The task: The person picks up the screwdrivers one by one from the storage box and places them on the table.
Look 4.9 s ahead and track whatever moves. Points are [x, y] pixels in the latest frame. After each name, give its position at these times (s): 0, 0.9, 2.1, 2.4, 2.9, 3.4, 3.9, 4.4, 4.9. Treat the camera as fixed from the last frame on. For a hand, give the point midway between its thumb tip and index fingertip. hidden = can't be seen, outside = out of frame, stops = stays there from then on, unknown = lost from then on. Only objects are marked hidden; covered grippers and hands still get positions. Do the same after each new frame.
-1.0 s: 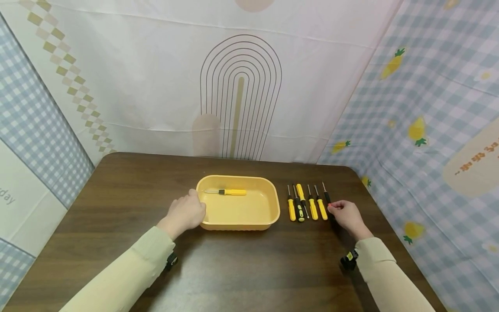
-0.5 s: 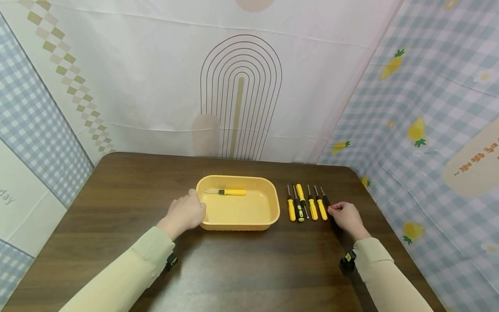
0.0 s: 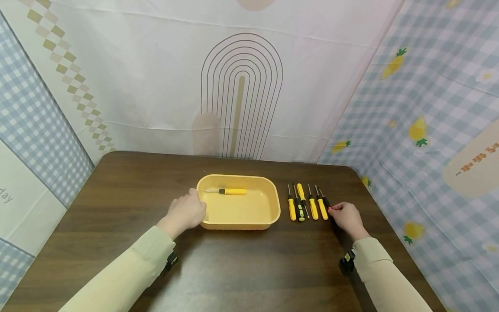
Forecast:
right hand: [332, 211] [333, 210] [296, 181] [278, 180] [255, 184] [243, 188] [238, 192] [237, 195] [240, 200]

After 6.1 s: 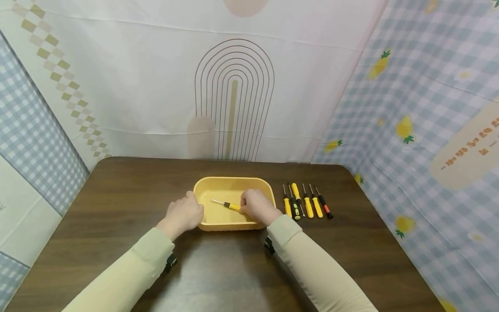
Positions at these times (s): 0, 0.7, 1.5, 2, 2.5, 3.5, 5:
yellow screwdriver with black collar: [233, 206] [233, 205] [260, 186] [283, 184] [301, 184] [330, 194] [329, 201]
right hand: [244, 209] [241, 211] [265, 193] [286, 192] [306, 192] [332, 200] [335, 207]

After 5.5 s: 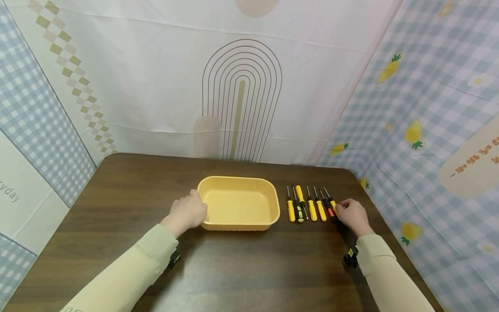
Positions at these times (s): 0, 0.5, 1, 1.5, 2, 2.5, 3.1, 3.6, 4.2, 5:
yellow screwdriver with black collar: hidden hidden hidden hidden hidden hidden [235, 221] [239, 211] stops
right hand: [340, 205] [323, 185] [304, 181] [283, 184] [262, 194] [244, 208] [244, 216] stops

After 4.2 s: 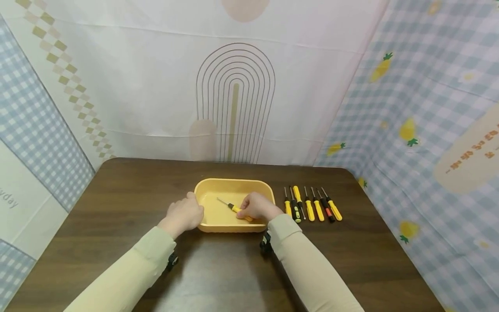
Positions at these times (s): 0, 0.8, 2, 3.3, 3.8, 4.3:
yellow screwdriver with black collar: [236, 210] [236, 210] [286, 180] [337, 199] [337, 201] hidden
right hand: [241, 215] [242, 214] [288, 185] [342, 204] [341, 206] unknown

